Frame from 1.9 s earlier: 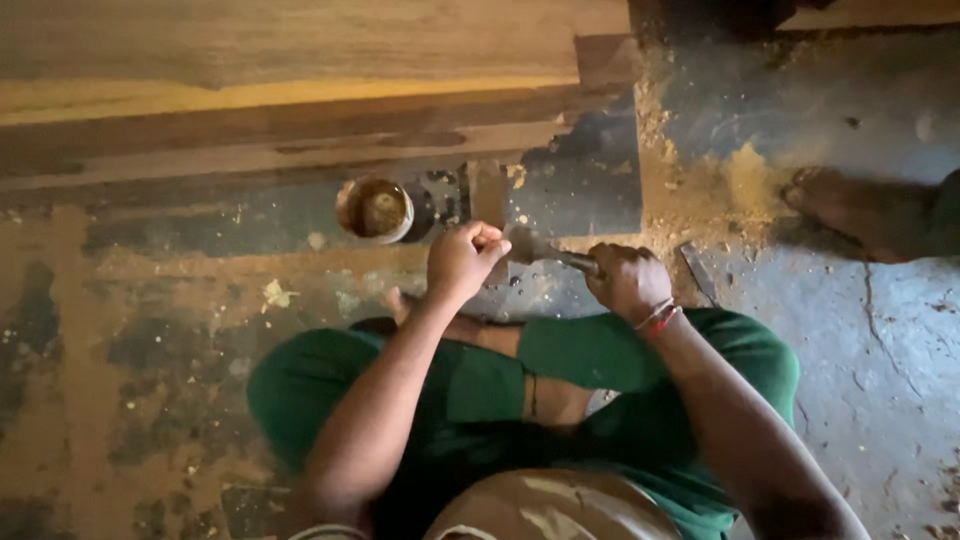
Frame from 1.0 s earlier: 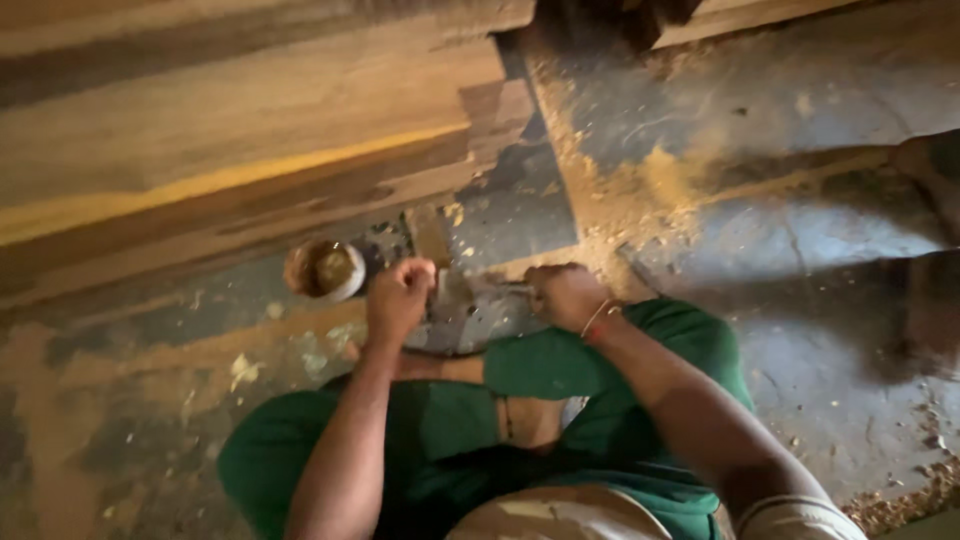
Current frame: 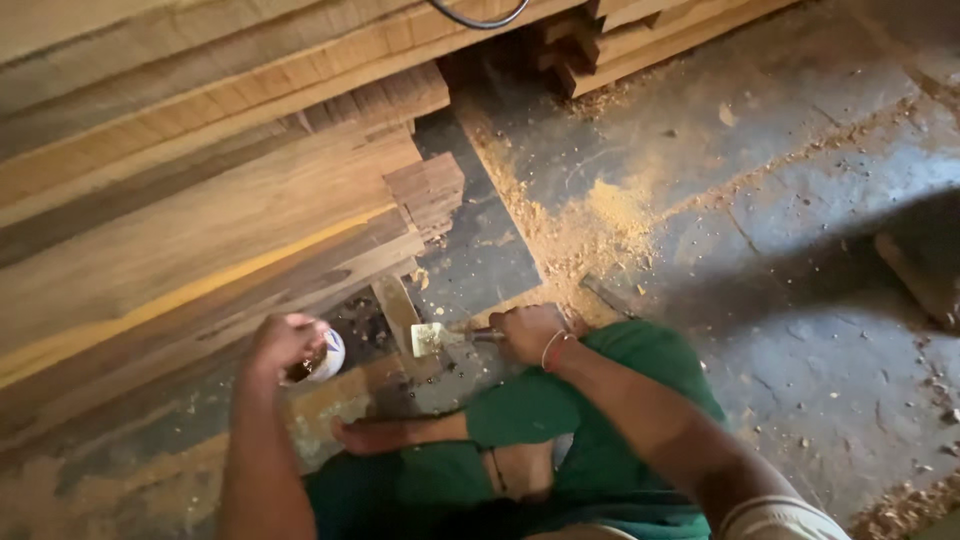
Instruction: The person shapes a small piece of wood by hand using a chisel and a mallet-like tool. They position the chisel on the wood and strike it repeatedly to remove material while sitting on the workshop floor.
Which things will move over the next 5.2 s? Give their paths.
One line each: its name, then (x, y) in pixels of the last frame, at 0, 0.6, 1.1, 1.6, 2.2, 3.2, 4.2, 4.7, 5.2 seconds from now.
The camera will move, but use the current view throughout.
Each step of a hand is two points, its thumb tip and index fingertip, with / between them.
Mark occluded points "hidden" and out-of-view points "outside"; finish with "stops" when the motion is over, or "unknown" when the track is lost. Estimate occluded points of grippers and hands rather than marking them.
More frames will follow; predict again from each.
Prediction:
wide-bladed chisel with wooden handle: (477, 334) (452, 321) (439, 311) (443, 328) (442, 321) (441, 329) (447, 299) stops
left hand: (317, 329)/(323, 333) (461, 363)/(419, 308) (457, 364)/(410, 314) (442, 344)/(423, 308) (428, 341)/(421, 314) (439, 322)/(421, 301) (443, 310)/(432, 306) (439, 310)/(427, 303) (437, 307)/(427, 294)
right hand: (504, 346)/(500, 330) (482, 335)/(460, 324) (473, 304)/(478, 285) (484, 315)/(484, 310) (489, 292)/(488, 291) (478, 288)/(478, 288) (828, 479)/(655, 390) outside/(929, 342) outside

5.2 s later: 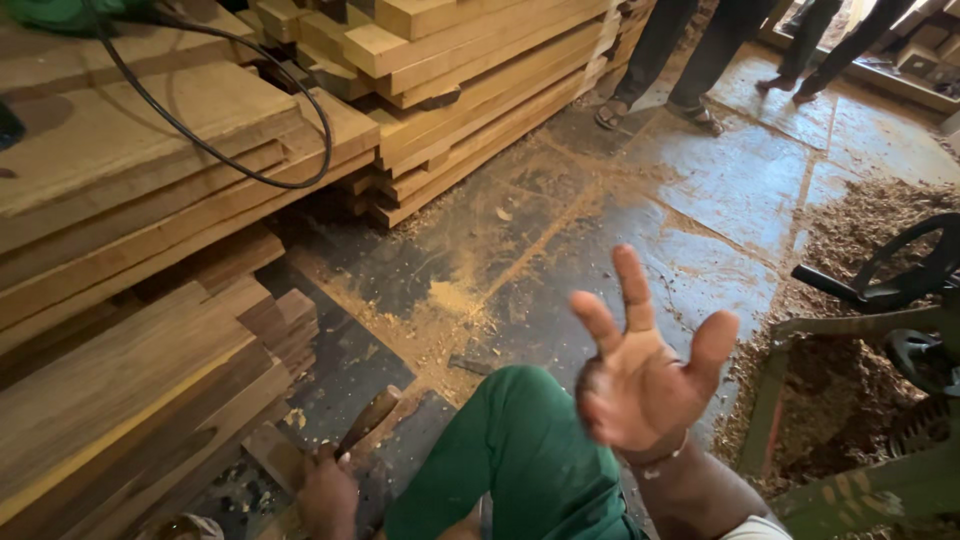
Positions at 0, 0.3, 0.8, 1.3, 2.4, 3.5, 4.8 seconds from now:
wide-bladed chisel with wooden handle: (346, 444) (350, 447) (364, 460) (374, 439) (390, 453) (366, 420) (364, 444)
left hand: (345, 455)/(331, 445) (348, 463)/(335, 455) (365, 464)/(346, 447) (385, 443)/(370, 443) (404, 444)/(388, 451) (399, 421)/(371, 412) (372, 466)/(360, 457)
right hand: (741, 317)/(621, 249) (451, 370)/(423, 375) (388, 445)/(388, 422) (394, 442)/(381, 435) (398, 427)/(393, 425) (377, 418)/(369, 411) (369, 452)/(363, 444)

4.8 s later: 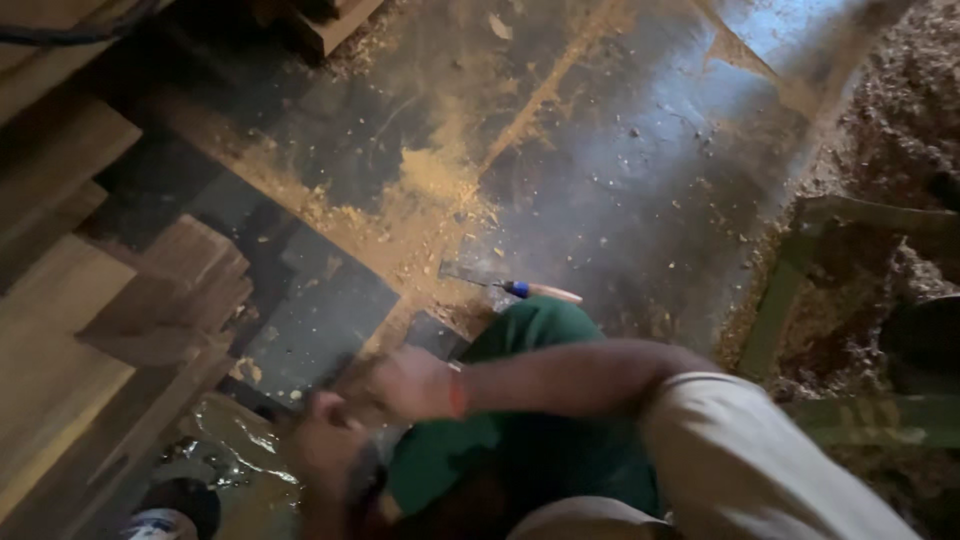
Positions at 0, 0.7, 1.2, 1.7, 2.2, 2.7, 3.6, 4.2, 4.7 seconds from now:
wide-bladed chisel with wooden handle: (339, 393) (345, 380) (349, 382) (353, 381) (368, 388) (355, 394) (378, 377) (517, 452) (520, 470)
left hand: (346, 404)/(330, 397) (375, 388)/(352, 376) (377, 377)/(349, 371) (390, 376)/(354, 373) (400, 383)/(363, 363) (368, 363)/(348, 380) (332, 456)/(271, 442) (449, 538)/(422, 523) outside
right hand: (360, 420)/(348, 408) (360, 380)/(341, 375) (361, 378)/(341, 371) (374, 374)/(360, 366) (387, 391)/(359, 379) (360, 383)/(338, 383) (419, 375)/(410, 348) (565, 431)/(539, 386) (566, 433)/(535, 395)

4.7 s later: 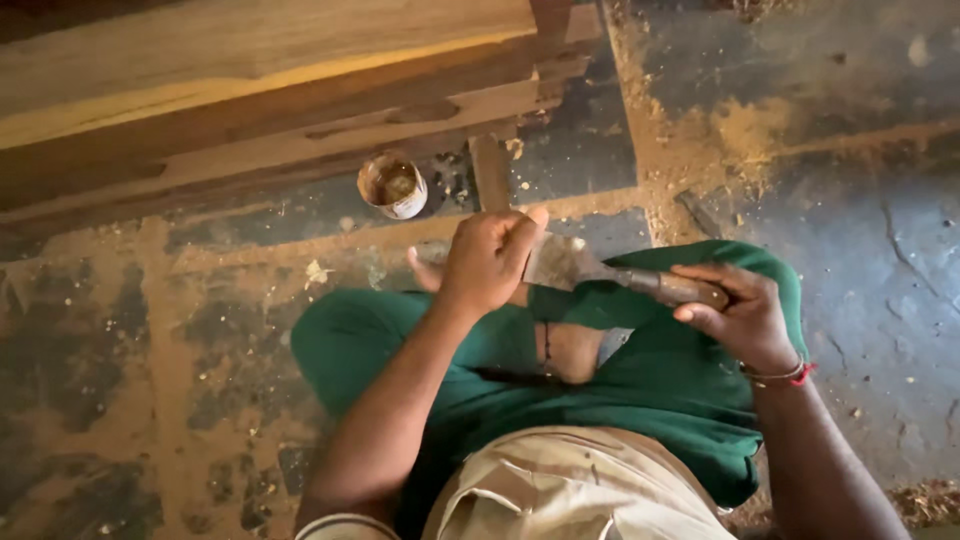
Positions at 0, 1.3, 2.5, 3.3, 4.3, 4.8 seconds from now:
wide-bladed chisel with wooden handle: (627, 278) (633, 295) (535, 183) (526, 166) stops
left hand: (543, 219)/(520, 254) (554, 264)/(568, 246) (492, 205)/(490, 212) (508, 225)/(482, 179) (505, 221)/(479, 168) (506, 233)/(480, 177)
right hand: (676, 316)/(680, 272) (687, 316)/(659, 291) (545, 204)/(530, 184) (527, 183)/(506, 173) (519, 178)/(501, 175) (517, 185)/(495, 181)

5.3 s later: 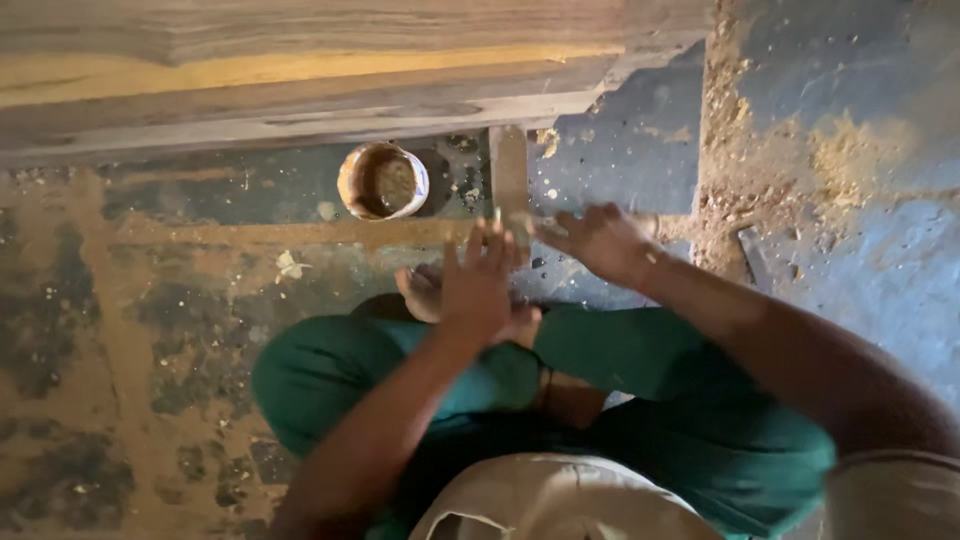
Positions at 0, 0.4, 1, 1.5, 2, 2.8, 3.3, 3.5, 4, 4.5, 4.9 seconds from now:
wide-bladed chisel with wooden handle: (570, 228) (568, 210) (559, 235) (573, 208) (568, 178) (577, 236) (599, 254) (592, 283) (618, 301) (613, 304) (594, 287)
left hand: (539, 307)/(511, 224) (535, 289)/(513, 206) (536, 305)/(505, 222) (548, 289)/(515, 204) (541, 264)/(511, 184) (541, 302)/(514, 217) (532, 274)/(504, 216) (536, 295)/(532, 261) (540, 303)/(526, 292) (524, 274)/(526, 291) (490, 267)/(499, 266)
right hand: (560, 232)/(541, 213) (588, 218)/(546, 207) (568, 226)/(534, 209) (587, 196)/(539, 180) (578, 196)/(540, 179) (582, 233)/(543, 219) (591, 280)/(576, 253) (592, 309)/(582, 278) (639, 317)/(643, 292) (630, 320)/(633, 288) (622, 315)/(629, 293)

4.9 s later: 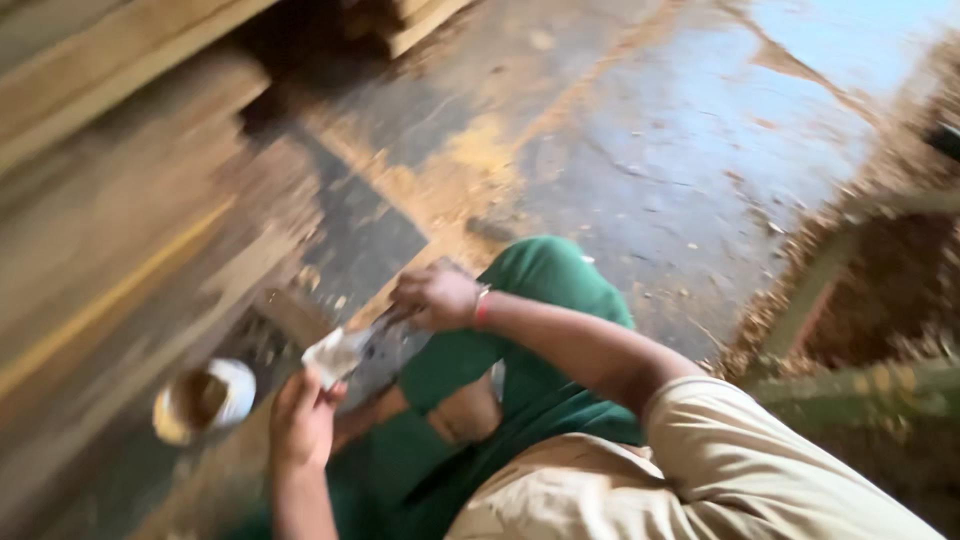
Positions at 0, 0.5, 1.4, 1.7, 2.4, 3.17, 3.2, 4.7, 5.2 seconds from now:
wide-bladed chisel with wooden handle: (382, 322) (369, 328) (377, 324) (375, 321) (369, 318) (361, 298) (358, 297) (368, 304) (355, 308)
left hand: (307, 374)/(319, 369) (315, 375)/(306, 375) (316, 367)/(306, 365) (313, 366)/(304, 363) (313, 364)/(307, 368) (189, 348)/(193, 355) (192, 346)/(195, 353) (182, 369)/(188, 375) (298, 358)/(292, 336)
right hand: (410, 320)/(397, 305) (402, 318)/(384, 304) (398, 316)/(390, 305) (397, 314)/(387, 303) (394, 312)/(384, 299) (391, 300)/(377, 283) (392, 300)/(378, 283) (400, 305)/(386, 290) (381, 299)/(372, 291)

